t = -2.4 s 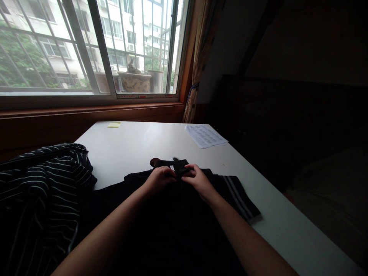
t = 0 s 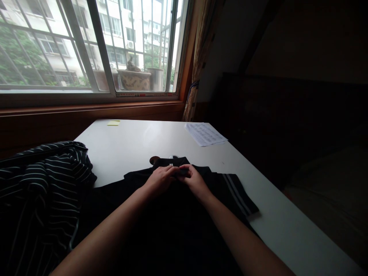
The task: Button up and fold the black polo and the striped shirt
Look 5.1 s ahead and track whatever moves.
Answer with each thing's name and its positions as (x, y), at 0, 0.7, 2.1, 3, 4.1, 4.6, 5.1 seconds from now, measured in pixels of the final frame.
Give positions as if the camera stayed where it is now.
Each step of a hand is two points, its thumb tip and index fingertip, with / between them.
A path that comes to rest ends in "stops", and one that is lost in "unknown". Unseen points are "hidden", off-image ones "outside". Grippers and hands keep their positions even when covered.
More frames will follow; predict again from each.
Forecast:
left hand: (173, 178)/(179, 171) (173, 177)/(178, 175) (172, 177)/(171, 179) (174, 174)/(171, 179) (174, 178)/(178, 176) (171, 176)/(174, 170) (172, 175)/(175, 172)
right hand: (178, 177)/(181, 168) (178, 176)/(180, 167) (181, 175)/(183, 169) (181, 172)/(185, 168) (178, 177)/(180, 171) (181, 172)/(181, 169) (192, 165)/(192, 163)

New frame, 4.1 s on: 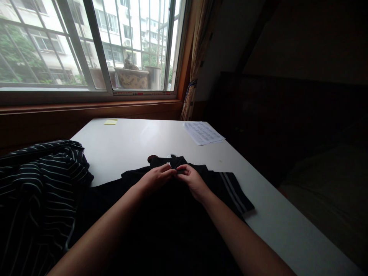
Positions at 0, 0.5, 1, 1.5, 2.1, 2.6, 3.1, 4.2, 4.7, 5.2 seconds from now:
left hand: (171, 176)/(176, 175) (169, 175)/(172, 168) (170, 174)/(173, 171) (170, 174)/(171, 174) (167, 176)/(170, 174) (169, 176)/(171, 175) (172, 176)/(174, 174) (173, 176)/(171, 172) (172, 175)/(171, 174) (172, 176)/(176, 167)
right hand: (176, 175)/(178, 170) (179, 171)/(179, 167) (190, 163)/(190, 161) (173, 179)/(176, 175) (183, 171)/(181, 172) (183, 173)/(183, 165) (183, 172)/(180, 162) (179, 173)/(179, 163) stops

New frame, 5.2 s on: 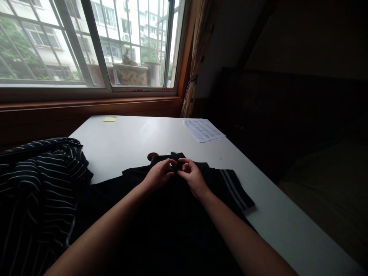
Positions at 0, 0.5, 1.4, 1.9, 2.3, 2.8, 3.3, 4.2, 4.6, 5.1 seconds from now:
left hand: (172, 173)/(177, 164) (172, 173)/(179, 167) (171, 171)/(174, 171) (172, 173)/(174, 171) (171, 172)/(174, 170) (172, 172)/(173, 171) (172, 171)/(173, 174) (174, 172)/(172, 175) stops

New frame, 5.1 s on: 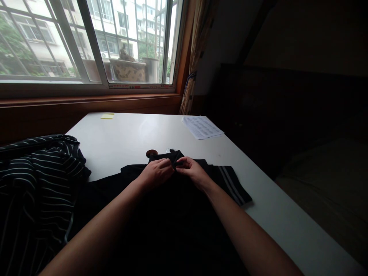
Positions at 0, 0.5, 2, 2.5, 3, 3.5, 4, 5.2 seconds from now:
left hand: (172, 170)/(170, 173) (173, 171)/(176, 170) (172, 174)/(173, 175) (175, 177)/(174, 178) (171, 175)/(174, 176) (174, 173)/(171, 173) (170, 173)/(170, 176) (170, 170)/(171, 172)
right hand: (176, 170)/(178, 162) (176, 171)/(178, 163) (175, 173)/(174, 171) (176, 177)/(176, 176) (176, 175)/(176, 174) (174, 173)/(173, 172) (176, 174)/(175, 173) (174, 171)/(174, 170)

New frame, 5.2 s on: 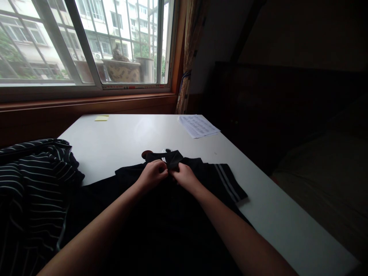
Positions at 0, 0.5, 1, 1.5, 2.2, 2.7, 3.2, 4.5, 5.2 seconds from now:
left hand: (166, 170)/(167, 172) (166, 172)/(166, 173) (166, 169)/(167, 171) (165, 170)/(167, 168) (167, 168)/(163, 164) (166, 170)/(165, 165) (167, 167)/(165, 163) (148, 157)/(149, 152) (149, 160)/(152, 153)
right hand: (169, 171)/(170, 170) (170, 172)/(170, 172) (172, 172)/(171, 174) (170, 172)/(170, 171) (170, 170)/(170, 169) (169, 170)/(170, 169) (171, 168)/(170, 167) (181, 164)/(180, 157) (190, 163)/(192, 154)

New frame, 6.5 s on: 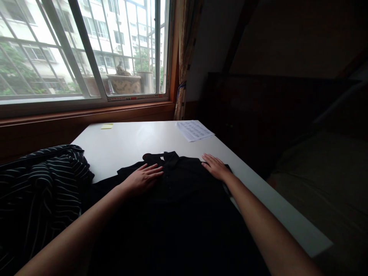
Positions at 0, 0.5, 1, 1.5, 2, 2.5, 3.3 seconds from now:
black polo shirt: (167, 216) (169, 218) (169, 217) (172, 209) stops
left hand: (157, 181)/(164, 173) (136, 173)/(139, 164) (109, 188)/(109, 180) (116, 168)/(117, 169) (164, 199)/(168, 182) (159, 206)/(162, 185) (166, 209)/(171, 189)
right hand: (203, 164)/(201, 157) (217, 166)/(216, 160) (222, 174)/(224, 171) (228, 159)/(227, 160) (180, 175)/(179, 163) (178, 177)/(179, 164) (177, 203)/(173, 184)

